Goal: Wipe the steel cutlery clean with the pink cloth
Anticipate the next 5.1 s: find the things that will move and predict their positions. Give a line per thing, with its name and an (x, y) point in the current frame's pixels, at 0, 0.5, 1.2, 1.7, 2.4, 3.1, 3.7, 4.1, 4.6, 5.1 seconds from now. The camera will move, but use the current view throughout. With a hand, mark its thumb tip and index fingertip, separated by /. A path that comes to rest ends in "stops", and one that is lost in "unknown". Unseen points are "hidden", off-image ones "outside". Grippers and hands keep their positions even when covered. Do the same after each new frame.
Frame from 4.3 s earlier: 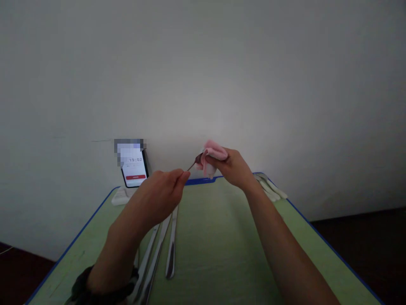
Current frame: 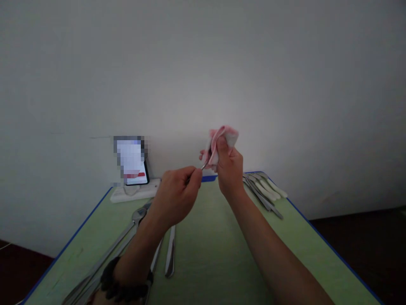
steel spoon: (202, 169) (198, 167) (207, 167) (204, 166) (199, 185) (199, 183) (200, 185) (190, 185) (180, 187) (180, 181)
pink cloth: (219, 144) (206, 152) (215, 151) (206, 157) (196, 182) (197, 179) (197, 181) (189, 186) (192, 194) (198, 186)
left hand: (200, 169)/(194, 190) (197, 168)/(197, 186) (201, 181)/(196, 197) (200, 179)/(197, 194) (115, 154)/(122, 159) (120, 148)/(127, 154) (122, 165)/(122, 164) (168, 158)/(169, 160) (180, 175)/(176, 201) (169, 175)/(165, 195)
right hand: (220, 135)/(207, 146) (211, 141)/(192, 150) (221, 137)/(206, 139) (209, 145)/(199, 151) (196, 170)/(192, 183) (195, 170)/(193, 181) (195, 171)/(193, 182) (181, 182)/(187, 196) (186, 193)/(194, 199) (195, 189)/(191, 192)

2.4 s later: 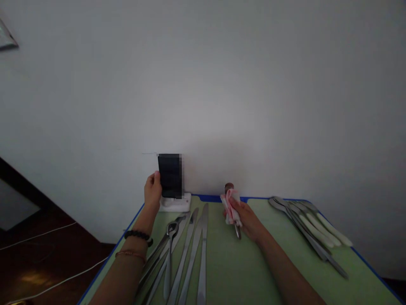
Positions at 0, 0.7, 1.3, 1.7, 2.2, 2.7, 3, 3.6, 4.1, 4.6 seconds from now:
steel spoon: (233, 212) (233, 210) (234, 212) (230, 218) (223, 222) (227, 221) (234, 229) (228, 224) (228, 226) (234, 231)
pink cloth: (230, 208) (230, 205) (231, 207) (229, 219) (234, 231) (247, 230) (253, 236) (254, 233) (240, 242) (247, 244)
left hand: (158, 171)/(162, 174) (163, 166)/(166, 170) (165, 182)/(163, 181) (210, 188)/(209, 186) (224, 210)/(217, 236) (219, 215)/(211, 232) (224, 239)/(229, 238) (211, 215)/(209, 221) (217, 218)/(213, 221) (220, 234)/(222, 226)
right hand: (231, 196)/(225, 207) (229, 194)/(226, 205) (230, 196)/(226, 206) (221, 214)/(226, 228) (229, 231)/(235, 236) (245, 235)/(237, 233) (251, 243)/(250, 243) (251, 228)/(236, 218) (230, 230)/(232, 234) (247, 242)/(238, 236)

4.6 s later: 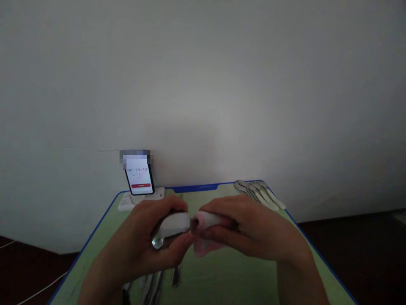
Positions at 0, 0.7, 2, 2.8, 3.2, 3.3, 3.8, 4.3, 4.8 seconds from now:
steel spoon: (195, 222) (197, 228) (192, 224) (192, 226) (192, 222) (198, 222) (197, 216) (193, 218) (185, 213)
pink cloth: (206, 230) (206, 239) (200, 234) (209, 240) (223, 238) (215, 241) (209, 234) (213, 232) (219, 225)
left hand: (183, 227)/(185, 220) (180, 233)/(187, 226) (178, 232)/(187, 225) (173, 229)/(175, 218) (178, 215)/(163, 243) (190, 217)/(173, 244) (192, 211)/(175, 239) (184, 209)/(166, 239) (166, 201)/(153, 232)
right hand: (205, 230)/(200, 225) (200, 237)/(197, 235) (198, 231)/(187, 219) (200, 229)/(207, 236) (211, 226)/(218, 234) (206, 227)/(215, 235) (200, 223)/(209, 228) (202, 218)/(209, 225) (209, 216)/(214, 219)

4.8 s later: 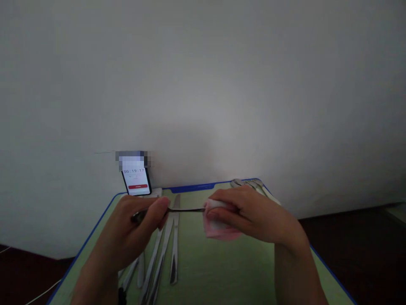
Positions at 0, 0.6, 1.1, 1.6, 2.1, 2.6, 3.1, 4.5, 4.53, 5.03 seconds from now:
steel spoon: (185, 210) (189, 208) (191, 205) (198, 202) (194, 211) (200, 211) (192, 210) (192, 204) stops
pink cloth: (219, 220) (217, 220) (213, 216) (230, 216) (225, 229) (206, 236) (219, 225) (222, 214) (221, 213) (205, 213)
left hand: (166, 198)/(154, 230) (172, 195)/(160, 224) (180, 192)/(168, 219) (189, 213)/(181, 186) (178, 189)/(179, 207) (201, 196)/(192, 217) (175, 189)/(171, 211) (169, 185)/(178, 211) (170, 185)/(179, 214) (187, 195)/(177, 224)
right hand: (209, 212)/(214, 215) (213, 215)/(209, 216) (209, 210)/(213, 216) (221, 207)/(232, 215) (218, 220)/(228, 227) (199, 223)/(202, 224) (209, 215)/(222, 222) (216, 207)/(213, 208) (215, 206)/(211, 207) (203, 210)/(200, 209)

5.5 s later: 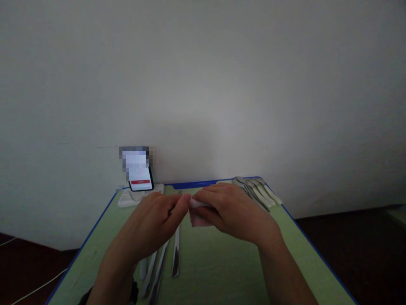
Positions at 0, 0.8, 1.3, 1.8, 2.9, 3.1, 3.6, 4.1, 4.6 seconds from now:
steel spoon: (190, 203) (181, 198) (172, 174) (178, 178) (189, 186) (189, 184) (188, 188) (199, 191) (201, 199)
pink cloth: (200, 213) (217, 207) (208, 200) (212, 171) (199, 169) (200, 169) (200, 174) (211, 176) (212, 182)
left hand: (188, 198)/(177, 221) (165, 186)/(165, 205) (174, 175)/(179, 174) (182, 181)/(183, 193) (193, 190)/(188, 205) (192, 186)/(187, 199) (191, 187)/(186, 199) (202, 195)/(201, 204) (203, 200)/(199, 213)
right hand: (193, 206)/(198, 211) (209, 199)/(215, 207) (202, 189)/(208, 198) (222, 154)/(209, 155) (201, 165)/(196, 162) (204, 164)/(198, 159) (198, 172)/(197, 174) (208, 174)/(207, 174) (210, 175)/(205, 176)

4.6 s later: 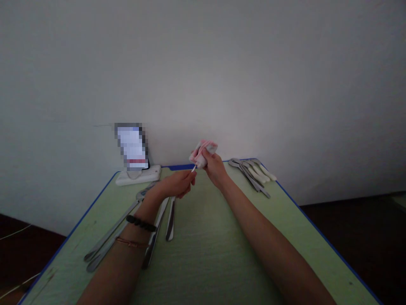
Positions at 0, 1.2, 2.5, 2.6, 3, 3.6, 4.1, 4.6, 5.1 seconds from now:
pink cloth: (203, 153) (202, 167) (199, 168) (201, 166) stops
left hand: (195, 171)/(192, 184) (197, 178)/(195, 188) (193, 178)/(196, 188) (194, 178)/(196, 188) (194, 178)/(196, 187) (194, 177)/(196, 186) (195, 178)/(197, 187) stops
right hand: (201, 146)/(197, 148) (199, 163)/(196, 170) (202, 163)/(200, 171) (203, 162)/(200, 169) (205, 160)/(202, 165) (206, 163)/(206, 164) (202, 161)/(200, 162) (200, 163)/(198, 165) (199, 163)/(198, 166)

